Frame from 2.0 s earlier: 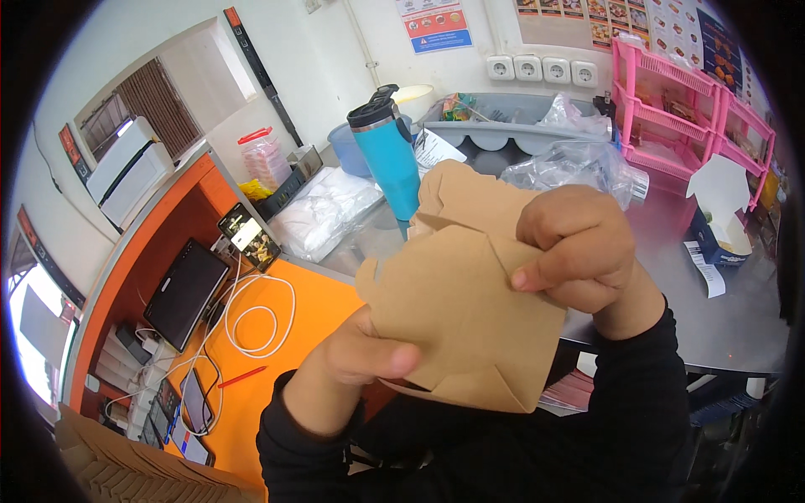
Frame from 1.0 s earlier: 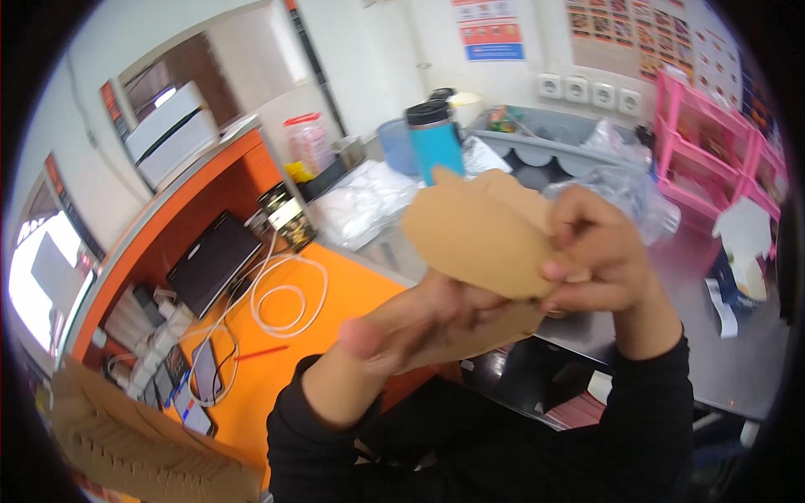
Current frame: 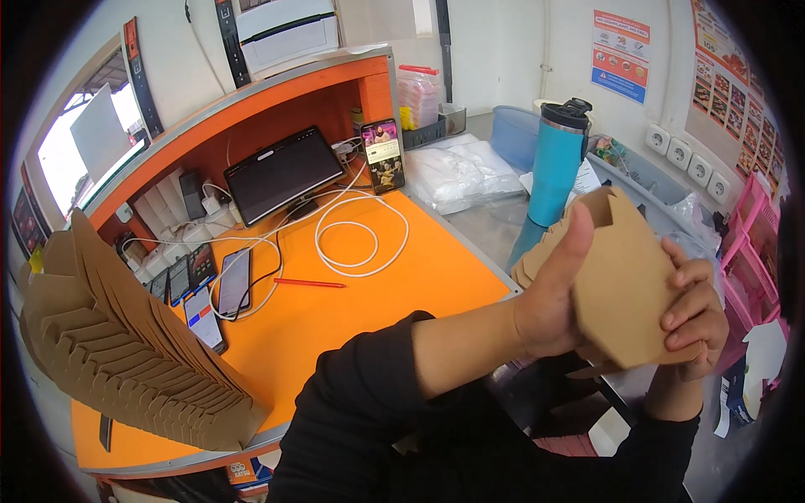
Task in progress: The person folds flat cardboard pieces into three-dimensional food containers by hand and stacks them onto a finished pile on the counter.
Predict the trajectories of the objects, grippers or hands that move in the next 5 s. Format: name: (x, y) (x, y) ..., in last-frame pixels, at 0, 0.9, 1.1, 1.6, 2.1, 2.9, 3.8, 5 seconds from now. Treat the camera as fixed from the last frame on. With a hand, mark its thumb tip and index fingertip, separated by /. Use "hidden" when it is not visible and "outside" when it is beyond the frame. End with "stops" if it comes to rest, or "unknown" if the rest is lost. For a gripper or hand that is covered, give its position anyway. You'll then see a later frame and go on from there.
brown cardboard food container: (623, 283) (591, 223) (603, 226) (618, 309) (640, 283) (618, 300) (619, 293) (616, 331)
left hand: (580, 203)/(664, 238) (588, 213)/(611, 209) (590, 216)/(614, 203) (614, 334)/(629, 303) (591, 281)/(641, 285) (608, 296)/(621, 261) (617, 281)/(624, 249) (603, 312)/(621, 276)
right hand: (696, 357)/(676, 337) (637, 284)/(658, 269) (642, 301)/(661, 239) (632, 299)/(635, 210) (674, 254)/(649, 244) (657, 295)/(666, 250) (669, 280)/(649, 275) (661, 329)/(662, 326)

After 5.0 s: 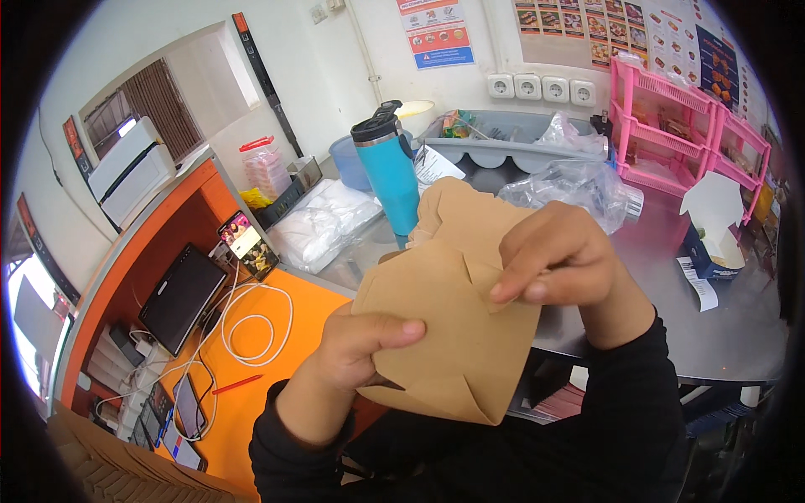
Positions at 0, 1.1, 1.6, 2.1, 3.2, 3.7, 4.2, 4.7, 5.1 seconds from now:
brown cardboard food container: (450, 327) (135, 358) hidden hidden hidden hidden hidden hidden hidden
brown cardboard food container: hidden hidden hidden hidden (453, 295) (453, 295) (453, 295) (455, 243) (462, 242)
left hand: (410, 323)/(444, 266) (54, 364)/(83, 295) unknown
right hand: (513, 295)/(511, 292) (242, 362)/(129, 352) unknown

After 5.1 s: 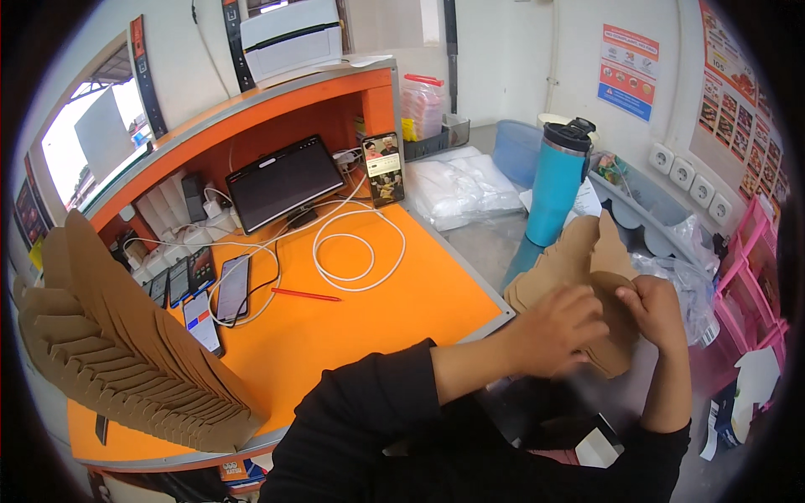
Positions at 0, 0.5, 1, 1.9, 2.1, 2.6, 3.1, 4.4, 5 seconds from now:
brown cardboard food container: (601, 289) (603, 294) (610, 304) (641, 266) (650, 261) (605, 324) (629, 296) (636, 331) (674, 278)
left hand: (584, 358)/(604, 329) (558, 342)/(576, 309) (533, 295)/(534, 258) (577, 281)/(571, 277) (583, 287)/(571, 283) (580, 279)/(565, 261) (566, 300)/(583, 251) (552, 323)/(586, 281) (561, 268)/(574, 213)
right hand: (619, 297)/(632, 298) (589, 356)/(595, 319) (599, 339)/(600, 332) (658, 247)/(674, 221) (594, 301)/(603, 258) (589, 294)/(593, 279) (670, 253)/(659, 247) (624, 323)/(631, 316) (578, 286)/(590, 222)

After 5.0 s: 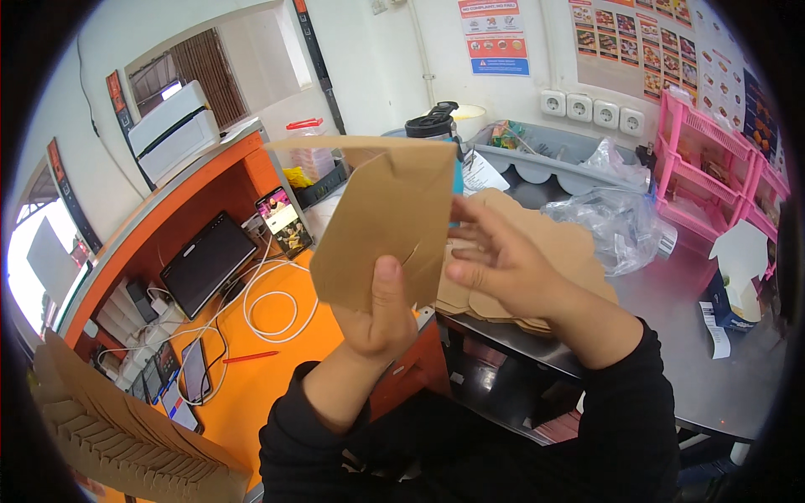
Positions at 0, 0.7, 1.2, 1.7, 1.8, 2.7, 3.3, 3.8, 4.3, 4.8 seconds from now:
brown cardboard food container: (384, 226) (397, 219) (399, 266) (442, 247) (451, 253) (418, 204) (441, 235) (432, 251) (484, 286) (474, 271)
left hand: (395, 257)/(394, 200) (455, 271)/(459, 237) (487, 330)/(481, 282) (503, 320)/(501, 307) (508, 329)/(508, 304) (424, 225)/(473, 214) (427, 215)/(471, 212) (410, 240)/(448, 224) (504, 346)/(521, 330) (461, 323)/(488, 289)
right hand: (451, 263)/(454, 195) (487, 226)/(441, 225) (491, 222)/(463, 212) (491, 216)/(481, 187) (494, 205)/(488, 176) (499, 229)/(527, 222) (485, 273)/(492, 164) (535, 251)/(484, 163) (504, 223)/(451, 184) (517, 206)/(481, 211)

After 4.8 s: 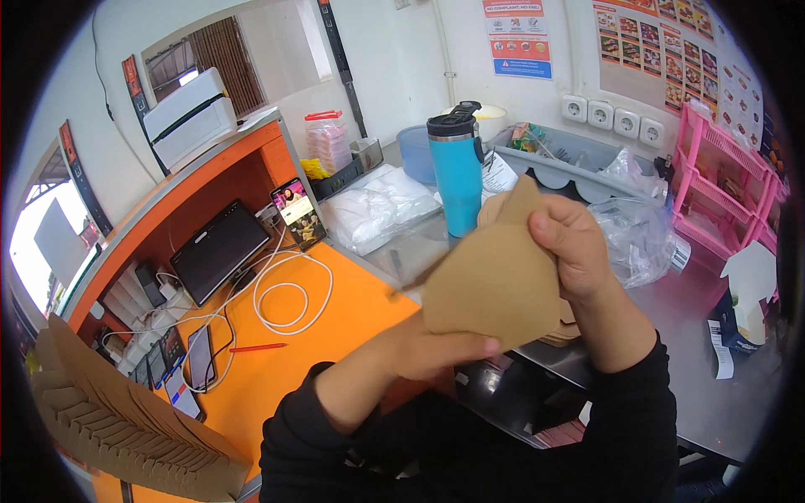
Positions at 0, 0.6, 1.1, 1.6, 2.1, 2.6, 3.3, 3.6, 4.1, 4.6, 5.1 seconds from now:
brown cardboard food container: (493, 277) (444, 237) (432, 236) (436, 258) (480, 343) (478, 308) (442, 416) outside hidden (34, 330) (37, 328)
left hand: (477, 329)/(504, 296) (414, 254)/(451, 210) (413, 230)/(455, 214) (450, 284)/(470, 238) (449, 296)/(481, 302) (461, 307)/(484, 255) (458, 436)/(484, 371) outside/(339, 491) (58, 397)/(58, 381) unknown
right hand: (541, 214)/(504, 217) (502, 277)/(512, 264) (501, 271)/(520, 250) (480, 295)/(478, 185) (500, 270)/(479, 270) (535, 275)/(525, 265) (505, 410)/(420, 302) (464, 484)/(293, 396) unknown

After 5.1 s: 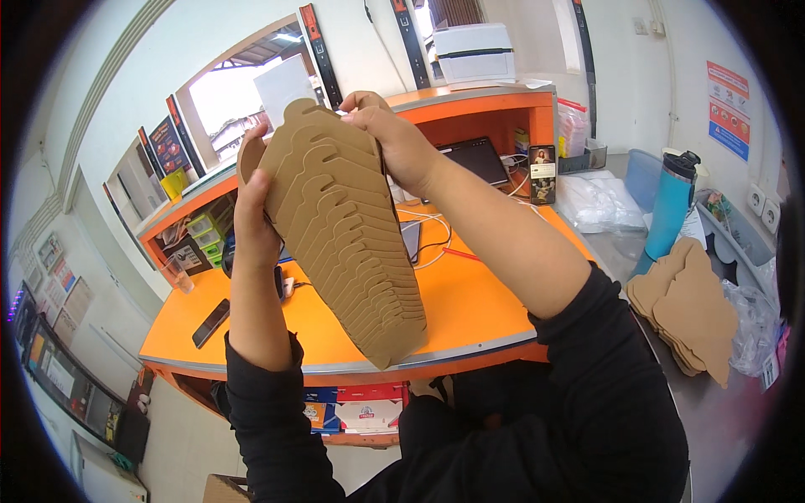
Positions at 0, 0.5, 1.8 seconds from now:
stack of nested cardboard containers: (346, 239) (346, 239) (305, 240)
left hand: (271, 168)/(266, 122) (247, 185)/(248, 143) (364, 321)/(288, 309)
right hand: (347, 110)/(339, 109) (378, 107)/(370, 95) (674, 346)/(675, 325)

